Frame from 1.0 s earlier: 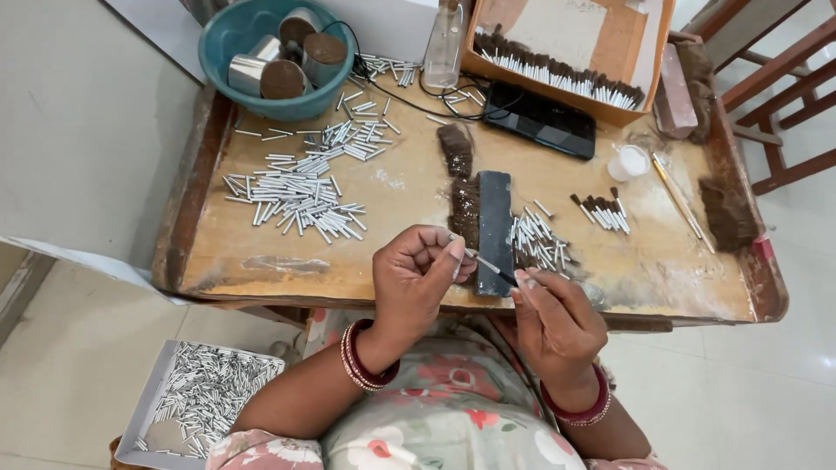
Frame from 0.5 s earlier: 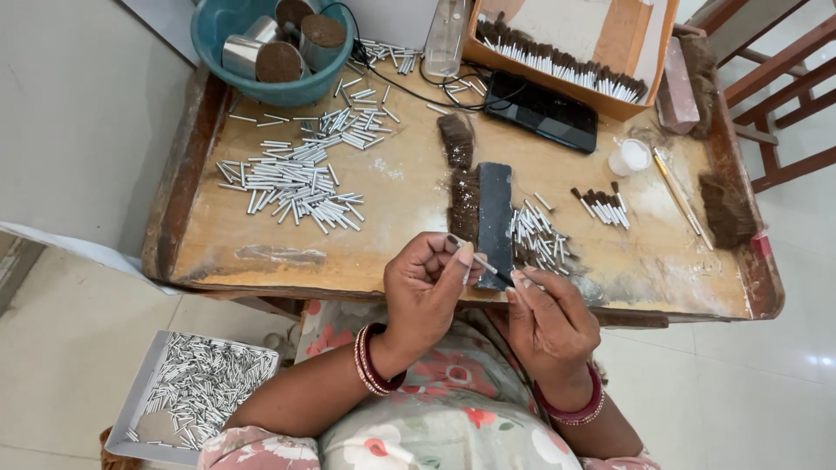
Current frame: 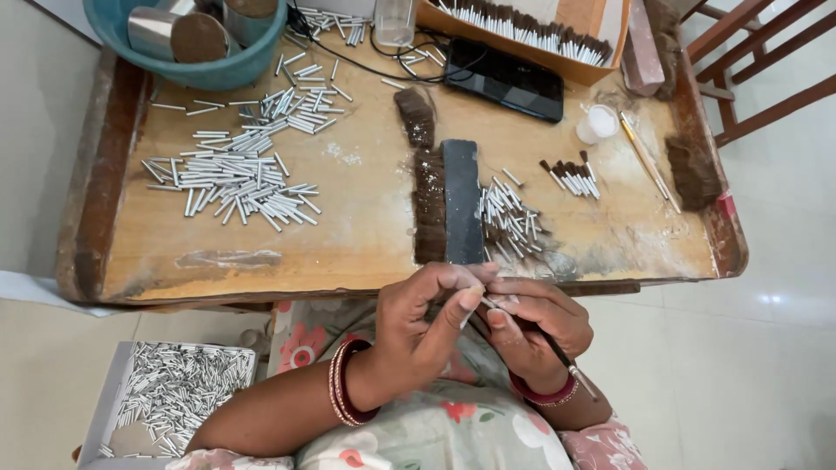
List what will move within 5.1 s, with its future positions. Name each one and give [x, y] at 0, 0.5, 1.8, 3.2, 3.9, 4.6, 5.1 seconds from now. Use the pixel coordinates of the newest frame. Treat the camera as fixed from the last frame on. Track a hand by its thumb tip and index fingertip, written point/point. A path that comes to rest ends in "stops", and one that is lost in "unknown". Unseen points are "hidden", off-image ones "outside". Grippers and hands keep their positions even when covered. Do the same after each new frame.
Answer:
thin black-handled tool with metal tip: [556, 350] [551, 376] [537, 305] [538, 325] [520, 363] [529, 190] [567, 200]
silver ferrule with brown bristles: [486, 302] [479, 295] [482, 249] [487, 292] [479, 290] hidden hidden
left hand: [472, 294]/[475, 290] [484, 310]/[488, 305] [478, 255]/[487, 253] [481, 296]/[480, 283] [483, 304]/[487, 297] [431, 223]/[426, 204] [473, 236]/[475, 222]
right hand: [494, 311]/[503, 297] [493, 320]/[504, 313] [496, 267]/[500, 265] [492, 305]/[500, 289] [488, 310]/[503, 307] [523, 193]/[530, 187] [544, 195]/[544, 191]

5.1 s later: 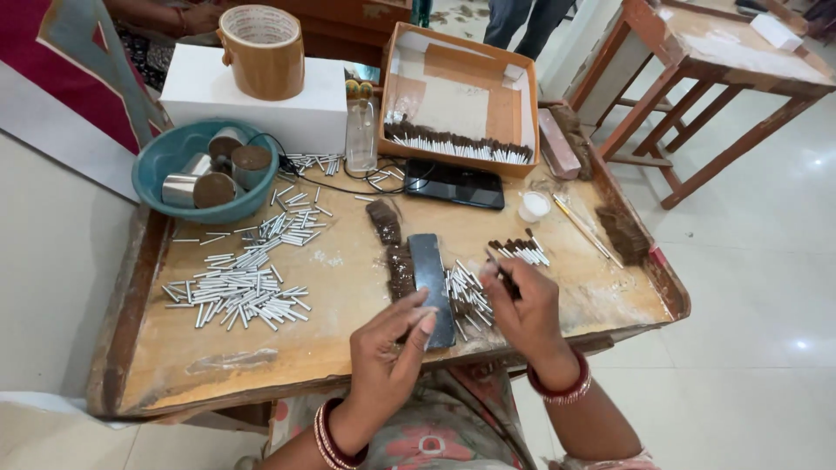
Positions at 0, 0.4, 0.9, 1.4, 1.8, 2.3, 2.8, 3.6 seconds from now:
thin black-handled tool with metal tip: [506, 277] [506, 381] [461, 346] [485, 363] [509, 382] [511, 410] [525, 243] [530, 263]
silver ferrule with brown bristles: hidden [449, 344] [416, 330] [404, 327] [457, 351] [455, 358] hidden hidden
left hand: [429, 320]/[431, 309] [447, 344]/[453, 345] [408, 329]/[411, 323] [412, 334]/[416, 331] [441, 343]/[447, 344] [442, 345]/[448, 335] [383, 289]/[381, 280] [531, 360]/[542, 326]
right hand: [486, 276]/[486, 273] [456, 357]/[463, 352] [469, 350]/[472, 336] [466, 354]/[473, 336] [470, 359]/[476, 352] [473, 380]/[484, 375] [520, 247]/[528, 246] [527, 247]/[537, 240]

